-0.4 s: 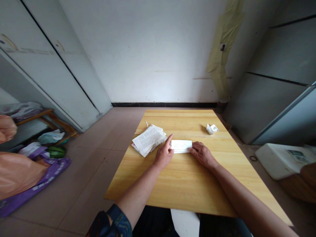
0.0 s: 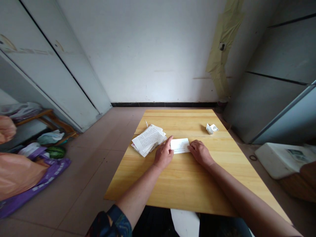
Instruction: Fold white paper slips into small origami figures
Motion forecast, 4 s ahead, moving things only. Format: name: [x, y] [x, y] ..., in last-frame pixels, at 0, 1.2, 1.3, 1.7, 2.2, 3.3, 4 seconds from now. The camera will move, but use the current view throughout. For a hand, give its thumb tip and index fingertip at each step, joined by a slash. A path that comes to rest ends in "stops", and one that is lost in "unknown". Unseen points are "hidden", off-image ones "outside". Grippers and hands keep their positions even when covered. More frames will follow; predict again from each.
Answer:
left hand: [170, 150]/[172, 137] [172, 152]/[175, 148] [172, 153]/[175, 148] [172, 153]/[174, 149] [172, 153]/[174, 148] [178, 155]/[181, 155] [178, 155]/[181, 155]
right hand: [189, 146]/[190, 151] [188, 147]/[188, 149] [188, 146]/[188, 149] [188, 147]/[188, 149] [188, 147]/[188, 148] [187, 147]/[186, 148] [186, 158]/[181, 153]

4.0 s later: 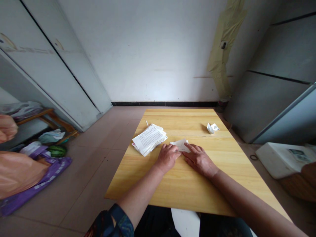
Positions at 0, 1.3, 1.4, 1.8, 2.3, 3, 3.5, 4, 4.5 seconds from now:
left hand: [179, 154]/[182, 155] [180, 158]/[184, 155] [183, 160]/[186, 156] [176, 155]/[175, 156] [183, 142]/[182, 141] [183, 144]/[182, 136] [183, 145]/[182, 141] [181, 144]/[181, 140] [181, 144]/[180, 140]
right hand: [186, 157]/[181, 152] [189, 154]/[186, 153] [189, 155]/[186, 153] [190, 155]/[187, 153] [189, 155]/[185, 153] [187, 149]/[189, 149] [190, 147]/[189, 148] stops

